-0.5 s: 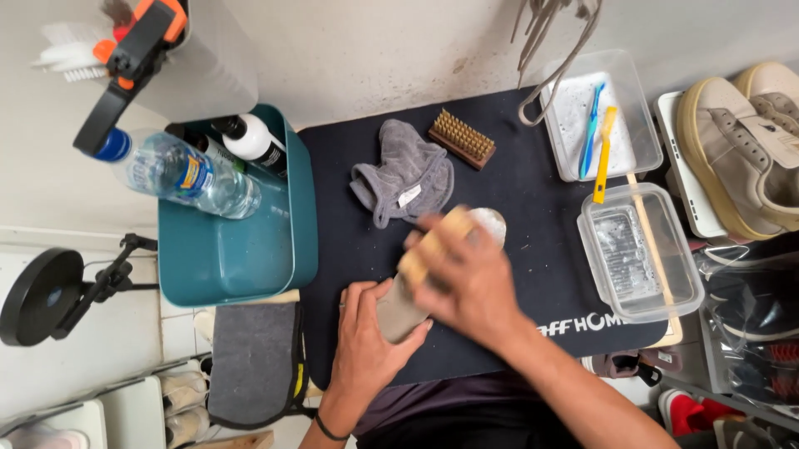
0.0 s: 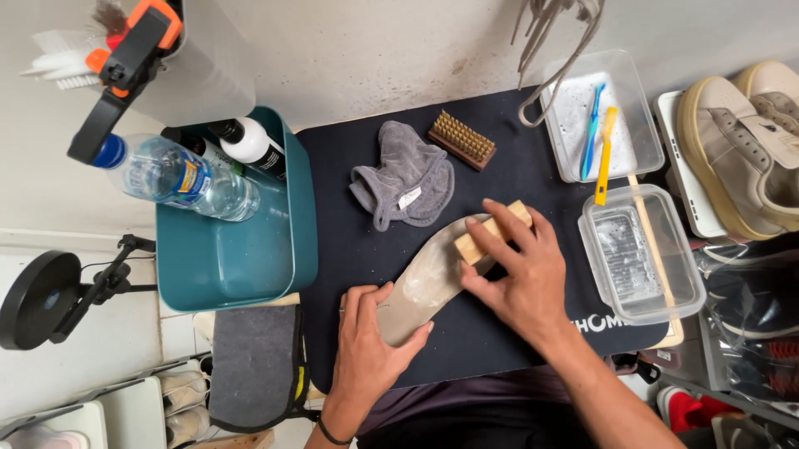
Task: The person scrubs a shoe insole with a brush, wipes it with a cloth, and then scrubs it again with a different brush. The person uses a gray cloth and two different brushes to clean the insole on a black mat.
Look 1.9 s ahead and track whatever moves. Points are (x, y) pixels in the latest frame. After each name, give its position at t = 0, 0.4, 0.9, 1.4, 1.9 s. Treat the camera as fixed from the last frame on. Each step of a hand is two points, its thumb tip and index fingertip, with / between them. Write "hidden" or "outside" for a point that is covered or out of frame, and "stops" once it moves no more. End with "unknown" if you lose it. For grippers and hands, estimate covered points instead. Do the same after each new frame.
light wooden scrub brush: (493, 232) (490, 264) (444, 275) (436, 259) (471, 230)
beige shoe insole: (431, 277) (431, 278) (416, 285) (407, 303) (428, 281)
right hand: (455, 266)/(461, 238) (464, 291)/(465, 261) (418, 309)/(416, 276) (411, 286)/(411, 255) (442, 254)/(446, 222)

